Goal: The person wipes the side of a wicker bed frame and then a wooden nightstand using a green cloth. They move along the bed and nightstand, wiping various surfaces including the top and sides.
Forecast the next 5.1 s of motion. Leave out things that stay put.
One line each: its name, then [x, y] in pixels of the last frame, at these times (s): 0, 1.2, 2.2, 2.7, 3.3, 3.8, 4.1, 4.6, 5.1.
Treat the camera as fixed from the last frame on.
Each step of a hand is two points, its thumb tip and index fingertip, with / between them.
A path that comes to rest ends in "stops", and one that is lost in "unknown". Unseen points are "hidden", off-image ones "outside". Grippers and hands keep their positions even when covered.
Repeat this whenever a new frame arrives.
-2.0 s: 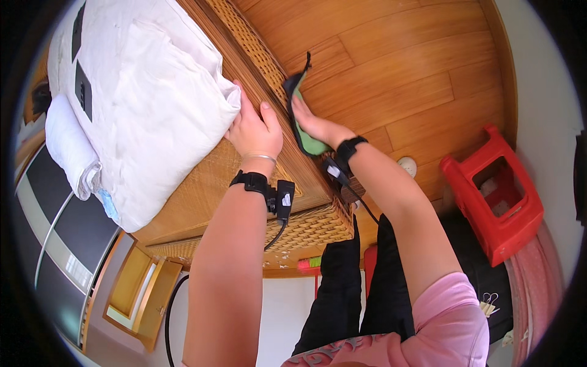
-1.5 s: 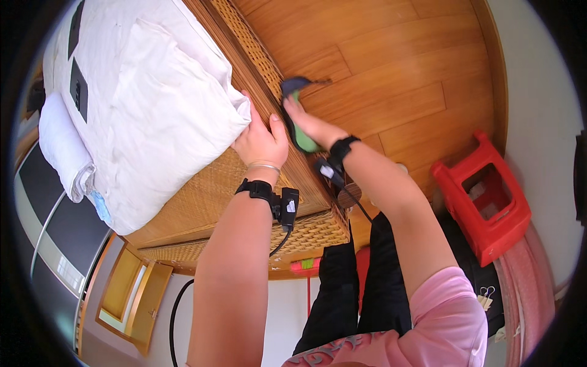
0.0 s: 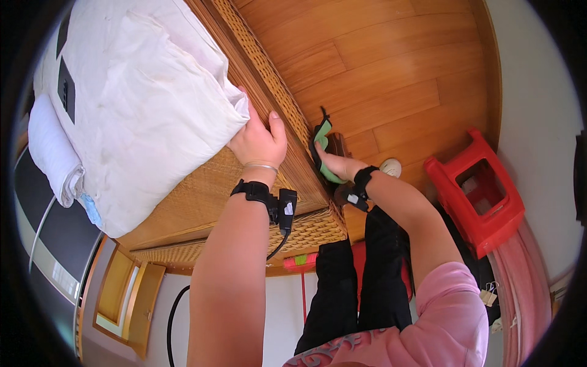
green and gray cloth: [322, 142] [293, 113] [267, 81] outside [288, 88] [233, 17] [257, 40] [255, 52] [275, 75]
left hand: [272, 114]/[237, 87] [262, 111]/[242, 84] [267, 117]/[247, 92] [282, 122]/[271, 106] [289, 130]/[271, 107] [290, 133]/[259, 120] [288, 127]/[256, 110] [267, 119]/[238, 108] [263, 123]/[227, 104]
right hand: [315, 148]/[317, 147] [282, 143]/[276, 110] [260, 112]/[252, 89] [206, 35]/[217, 6] [275, 98]/[281, 108] [220, 3]/[225, 22] [252, 41]/[249, 65] [246, 55]/[250, 61] [272, 79]/[268, 79]

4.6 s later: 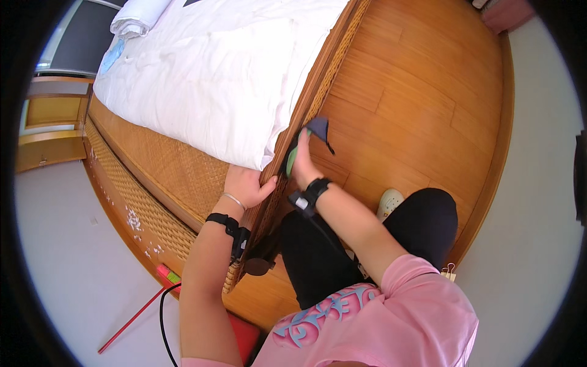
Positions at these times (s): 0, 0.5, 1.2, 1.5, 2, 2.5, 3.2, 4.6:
green and gray cloth: [310, 130] [302, 155] [317, 114] [305, 91] [314, 74] [321, 50] [321, 88] [309, 130]
left hand: [273, 178]/[267, 152] [269, 177]/[266, 144] [279, 161]/[274, 132] [273, 158]/[265, 138] [273, 160]/[268, 134] [300, 103]/[291, 80] [302, 106]/[291, 79] [311, 109]/[294, 78]
right hand: [305, 127]/[300, 130] [298, 156]/[295, 152] [289, 129]/[300, 115] [294, 101]/[304, 83] [290, 107]/[302, 108] [306, 65]/[305, 64] [299, 94]/[298, 96] [297, 129]/[297, 116]

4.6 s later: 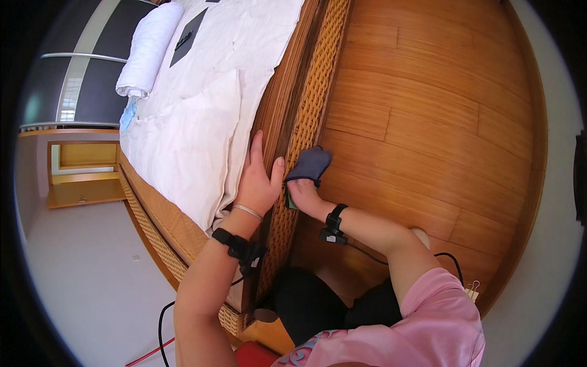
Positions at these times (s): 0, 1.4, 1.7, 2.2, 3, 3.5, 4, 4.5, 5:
green and gray cloth: [308, 168] [301, 109] [317, 94] [312, 91] [315, 97] [311, 100] [311, 97] [319, 74] [316, 71]
white bed sheet: [206, 96] [206, 96] [206, 96] [206, 96] [208, 84] [202, 113] [203, 93] stops
left hand: [284, 154]/[262, 125] [289, 136]/[266, 114] [301, 137]/[277, 107] [302, 143]/[293, 117] [216, 149]/[217, 161] [190, 229]/[193, 234] [230, 182]/[219, 157] [257, 65]/[242, 62] [253, 57]/[243, 56]
right hand: [294, 170]/[295, 155] [290, 140]/[281, 116] [305, 133]/[299, 110] [304, 130]/[299, 103] [292, 129]/[287, 103] [291, 127]/[287, 103] [288, 121]/[286, 97] [293, 91]/[291, 68] [292, 95]/[289, 61]

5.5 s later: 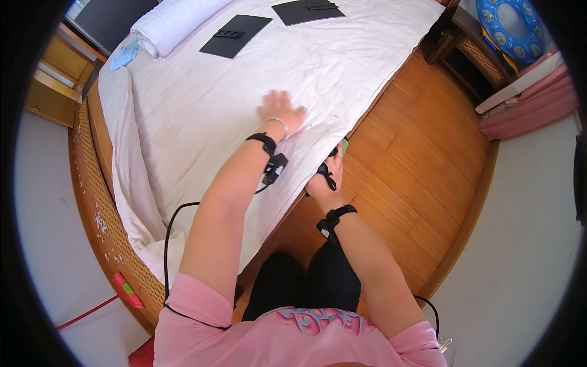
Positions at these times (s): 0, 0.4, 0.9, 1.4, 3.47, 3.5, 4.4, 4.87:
green and gray cloth: [332, 158] [332, 160] [332, 162] [335, 161] [366, 105] [367, 103] [347, 130] [339, 141]
left hand: [308, 112]/[296, 95] [312, 119]/[299, 109] [264, 127]/[246, 113] [288, 124]/[279, 107] [312, 163]/[303, 129] [311, 167]/[302, 133] [316, 149]/[308, 125] unknown
right hand: [307, 164]/[312, 144] [304, 165]/[312, 144] [302, 163]/[312, 142] [308, 164]/[318, 141] [356, 107]/[357, 95] [357, 104]/[358, 92] [337, 132]/[343, 125] [319, 145]/[318, 145]

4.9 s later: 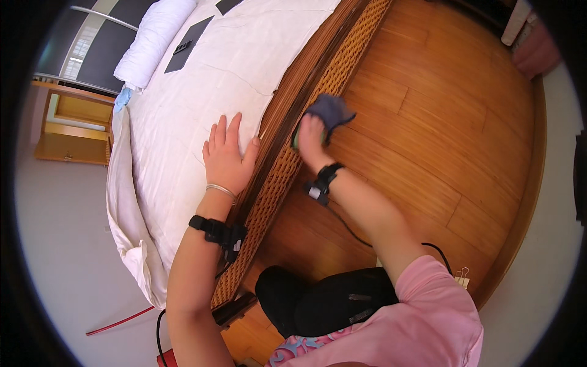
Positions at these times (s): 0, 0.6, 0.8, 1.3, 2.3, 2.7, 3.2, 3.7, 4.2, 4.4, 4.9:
green and gray cloth: [325, 114] [298, 184] [336, 131] [320, 89] [365, 28] outside [360, 48] [371, 27] [369, 54] [380, 31] [346, 106]
right hand: [299, 125]/[300, 125] [283, 185]/[282, 188] [311, 133]/[308, 139] [293, 108]/[294, 89] [341, 34]/[346, 38] outside [342, 51]/[345, 55] [349, 33]/[355, 28] [365, 41]/[374, 37] [385, 24]/[393, 25] [339, 81]/[343, 80]

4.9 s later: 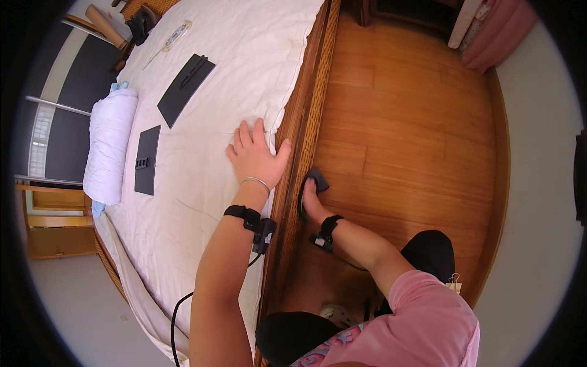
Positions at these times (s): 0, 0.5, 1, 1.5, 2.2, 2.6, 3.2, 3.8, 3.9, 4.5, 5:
green and gray cloth: [313, 183] [317, 75] [333, 33] [340, 30] [342, 34] [338, 14] outside [343, 20] [343, 9] [332, 90] [337, 27]
left hand: [284, 143]/[256, 121] [283, 144]/[260, 120] [290, 158]/[270, 130] [292, 179]/[278, 155] [307, 68]/[303, 44] [309, 9]/[302, 2] [305, 17]/[297, 6] unknown
right hand: [301, 162]/[303, 154] [291, 95]/[294, 85] [308, 56]/[313, 45] [324, 39]/[322, 47] [313, 56]/[317, 50] [317, 26]/[319, 26] [325, 0]/[332, 4] [334, 17]/[326, 27] [338, 6]/[333, 16] [322, 85]/[325, 97] [329, 27]/[328, 32]

